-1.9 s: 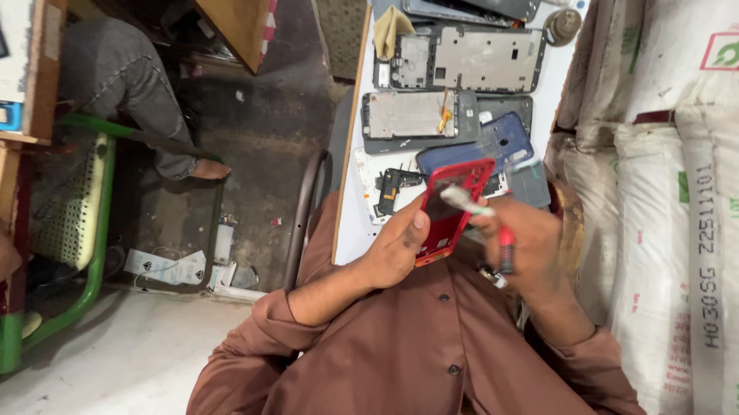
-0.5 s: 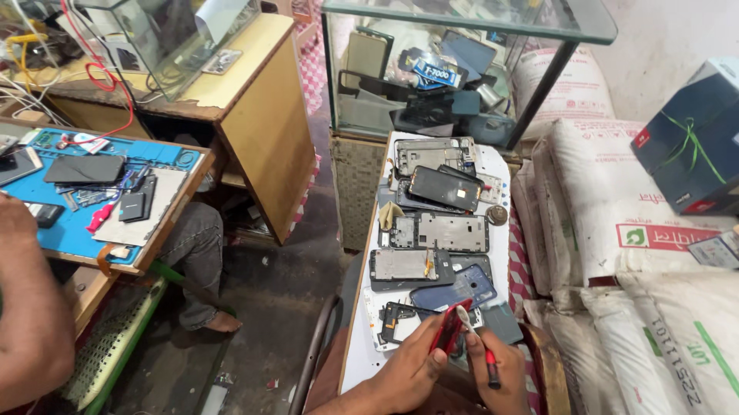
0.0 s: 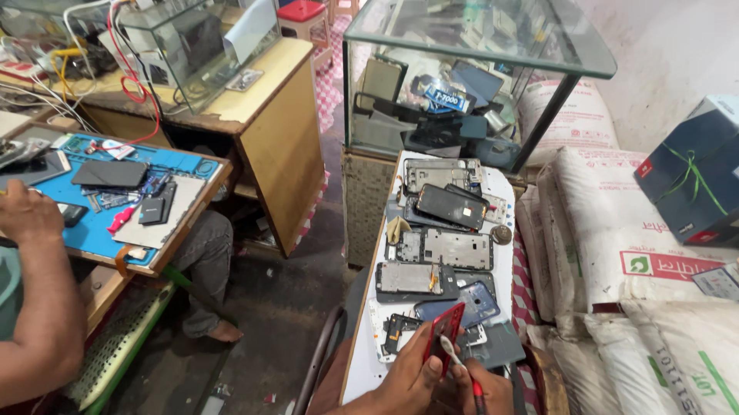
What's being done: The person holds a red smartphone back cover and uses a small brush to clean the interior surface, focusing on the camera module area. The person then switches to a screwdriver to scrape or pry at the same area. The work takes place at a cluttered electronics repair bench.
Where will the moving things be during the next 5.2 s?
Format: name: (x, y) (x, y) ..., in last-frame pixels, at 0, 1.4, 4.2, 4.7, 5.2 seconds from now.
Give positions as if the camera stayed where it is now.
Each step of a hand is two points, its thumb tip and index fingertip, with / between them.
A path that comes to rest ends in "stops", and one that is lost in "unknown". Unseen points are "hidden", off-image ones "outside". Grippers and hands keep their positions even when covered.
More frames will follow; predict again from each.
red smartphone back cover: (445, 335) (430, 322) (488, 312) (472, 312) (475, 313)
white and green toothbrush: (457, 364) (489, 341) hidden (491, 343) (493, 344)
red and black screwdriver: (478, 392) (498, 371) hidden (493, 373) (494, 374)
left hand: (436, 360)/(452, 324) (428, 310)/(447, 303) (442, 355)/(438, 350) (423, 336)/(427, 330) (428, 338)/(433, 336)
right hand: (460, 364)/(459, 359) (473, 352)/(463, 343) (451, 334)/(454, 317) (464, 362)/(462, 340) (468, 355)/(467, 339)

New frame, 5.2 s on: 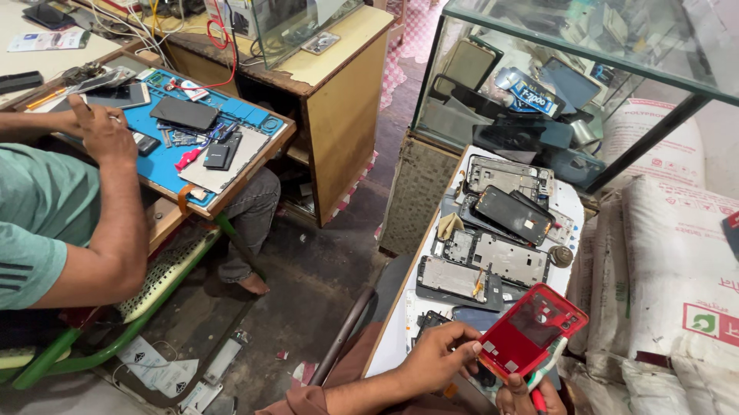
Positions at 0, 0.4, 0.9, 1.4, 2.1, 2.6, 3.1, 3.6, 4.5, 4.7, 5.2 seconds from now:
red smartphone back cover: (532, 332) (537, 338) (528, 319) (503, 332) (483, 352) (492, 371) (484, 363) (477, 393) (503, 374) (514, 366) (505, 369)
white and green toothbrush: (543, 369) (546, 375) (540, 372) (554, 378) (558, 383) (559, 381) (564, 378) (546, 365) (545, 394) (541, 383) (525, 380)
red and black screwdriver: (538, 399) (546, 402) (539, 398) (552, 398) (555, 401) (559, 396) (561, 396) (551, 390) outside (549, 407) (537, 411)
left hand: (479, 345)/(483, 344) (484, 350)/(486, 356) (476, 333)/(482, 338) (487, 367)/(489, 349) (494, 380)/(498, 348) (499, 399)/(506, 367) (493, 384)/(499, 360) (477, 385)/(491, 382) (503, 383)/(518, 356) (505, 376)/(518, 352) (504, 374)/(514, 357)
right hand: (513, 373)/(512, 355) (515, 373)/(520, 357) (510, 370)/(514, 359) (535, 370)/(532, 361) (540, 374)/(537, 368) (543, 376)/(541, 368) (544, 374)/(541, 367) (522, 361)/(507, 353) (517, 381)/(521, 366) (515, 374)/(528, 361) (513, 380)/(521, 365)

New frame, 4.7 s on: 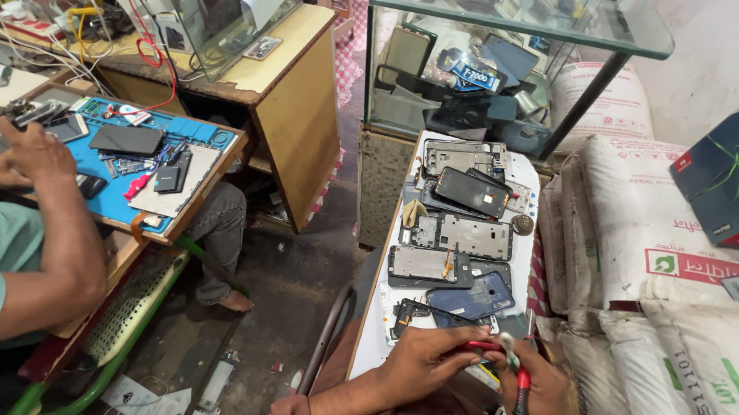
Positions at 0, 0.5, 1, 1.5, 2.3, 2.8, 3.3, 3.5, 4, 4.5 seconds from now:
red smartphone back cover: (480, 347) (471, 351) (468, 347) (469, 358) (449, 335) (463, 330) (426, 295) (465, 353) (460, 343) (460, 349)
white and green toothbrush: (513, 357) (499, 357) (506, 362) (513, 366) (502, 365) (527, 361) (538, 358) (543, 352) (530, 357) (523, 359)
red and black screwdriver: (523, 379) (513, 385) (517, 383) (521, 389) (513, 387) (532, 384) (541, 384) (544, 384) (531, 383) (524, 386)
left hand: (473, 359)/(482, 332) (472, 356)/(478, 338) (465, 352)/(473, 333) (463, 355)/(469, 339) (422, 305)/(427, 296) (424, 307)/(429, 294) (391, 277)/(393, 268) (433, 320)/(438, 312) (428, 318)/(434, 309) (438, 330)/(452, 327)
right hand: (488, 353)/(499, 338) (488, 359)/(494, 342) (483, 357)/(493, 342) (483, 366)/(488, 358) (475, 365)/(482, 355) (497, 362)/(499, 346) (523, 356)/(506, 347) (534, 354)/(511, 349) (506, 357)/(501, 349) (490, 362)/(495, 355)

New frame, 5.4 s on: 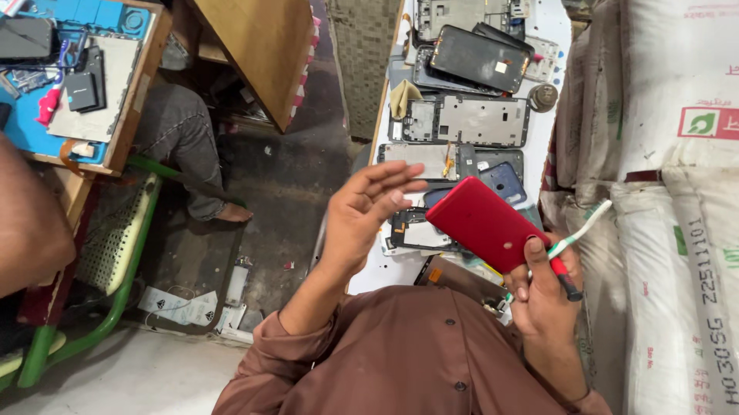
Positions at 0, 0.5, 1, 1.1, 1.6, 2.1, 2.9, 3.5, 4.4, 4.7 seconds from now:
red smartphone back cover: (487, 225) (468, 238) (465, 236) (465, 238) (469, 240) (462, 262) (465, 244) (452, 223) (429, 180) (431, 172)
white and green toothbrush: (562, 244) (541, 250) (530, 236) (528, 237) (530, 234) (524, 252) (544, 244) (493, 248) (492, 267) (501, 249)
red and black screwdriver: (560, 270) (537, 276) (530, 261) (530, 263) (532, 258) (536, 273) (544, 265) (502, 266) (496, 287) (516, 275)
left hand: (402, 195)/(404, 163) (441, 218)/(448, 203) (445, 236)/(455, 224) (447, 239)/(458, 227) (447, 236)/(457, 226) (447, 281)/(481, 248) (456, 265)/(481, 239) (451, 247)/(480, 212) (427, 196)/(459, 168) (398, 181)/(467, 162)
right hand: (538, 242)/(533, 240) (506, 257)/(510, 250) (495, 240)/(500, 231) (496, 242)/(500, 234) (498, 236)/(504, 231) (500, 252)/(510, 230) (508, 246)/(524, 218) (466, 257)/(475, 224) (469, 261)/(467, 248) (503, 259)/(484, 238)

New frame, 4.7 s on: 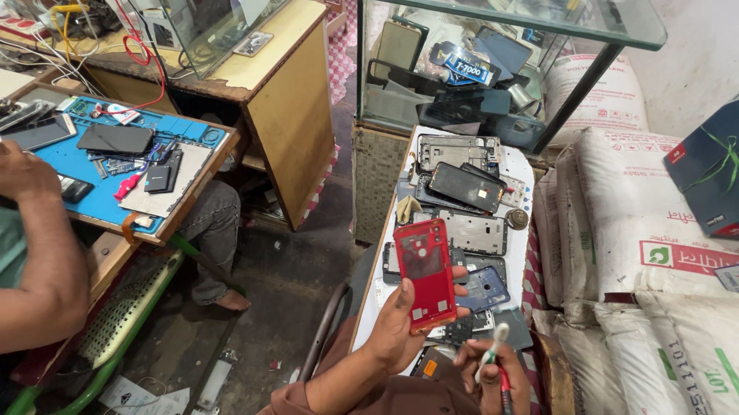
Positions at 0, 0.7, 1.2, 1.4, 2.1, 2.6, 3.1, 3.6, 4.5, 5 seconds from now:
red smartphone back cover: (425, 274) (448, 294) (440, 292) (435, 288) (431, 293) (433, 294) stops
white and green toothbrush: (488, 355) (467, 344) (457, 348) (442, 351) (464, 342) (440, 353) (456, 347) (460, 345) (468, 338) (446, 354)
red and black screwdriver: (503, 382) (492, 378) (482, 380) (470, 382) (488, 377) (470, 384) (481, 378) (484, 376) (490, 372) (474, 382)
left hand: (401, 277)/(452, 270) (415, 308)/(479, 304) (408, 305)/(469, 298) (403, 301)/(464, 293) (399, 303)/(462, 294) (401, 302)/(464, 298) stops
right hand: (491, 364)/(474, 345) (473, 364)/(460, 344) (463, 357)/(454, 344) (463, 361)/(449, 347) (463, 352)/(451, 350) (452, 360)/(443, 355) (462, 354)/(451, 342) (459, 351)/(448, 350) (469, 350)/(458, 339) (456, 356)/(445, 350)

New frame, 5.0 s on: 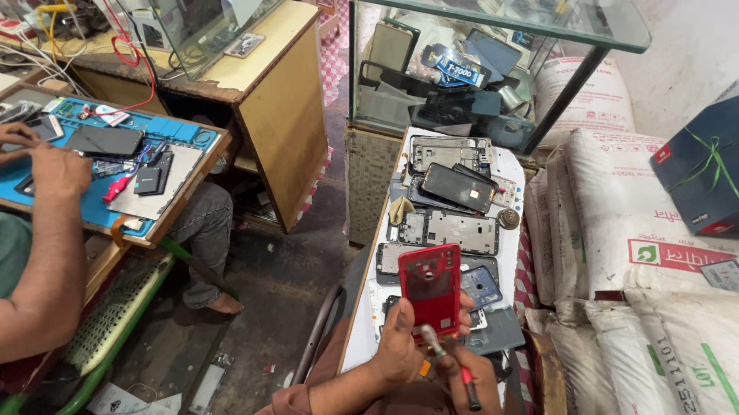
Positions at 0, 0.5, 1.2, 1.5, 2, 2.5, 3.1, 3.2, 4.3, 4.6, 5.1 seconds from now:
white and green toothbrush: (440, 350) (463, 338) (428, 348) (429, 349) (448, 343) (454, 340) (446, 337) (442, 339) (461, 348) (463, 339) (445, 349)
red and black screwdriver: (468, 378) (484, 369) (458, 374) (459, 376) (474, 371) (478, 370) (472, 368) (469, 369) (486, 375) (487, 373) (473, 379)
left hand: (397, 301)/(459, 298) (403, 309)/(463, 301) (389, 291)/(450, 289) (392, 293)/(451, 290) (391, 296)/(452, 290) (392, 295)/(456, 291) (390, 289)/(449, 285) (391, 287)/(452, 283) (407, 296)/(444, 308) (391, 302)/(451, 290) (394, 296)/(455, 293)
right hand: (450, 352)/(439, 346) (464, 344)/(454, 333) (443, 352)/(439, 357) (444, 355)/(437, 356) (454, 348)/(447, 348) (456, 347)/(446, 349) (450, 347)/(446, 360) (448, 347)/(447, 359) (465, 349)/(459, 343) (466, 358)/(459, 357) (452, 356)/(451, 363)

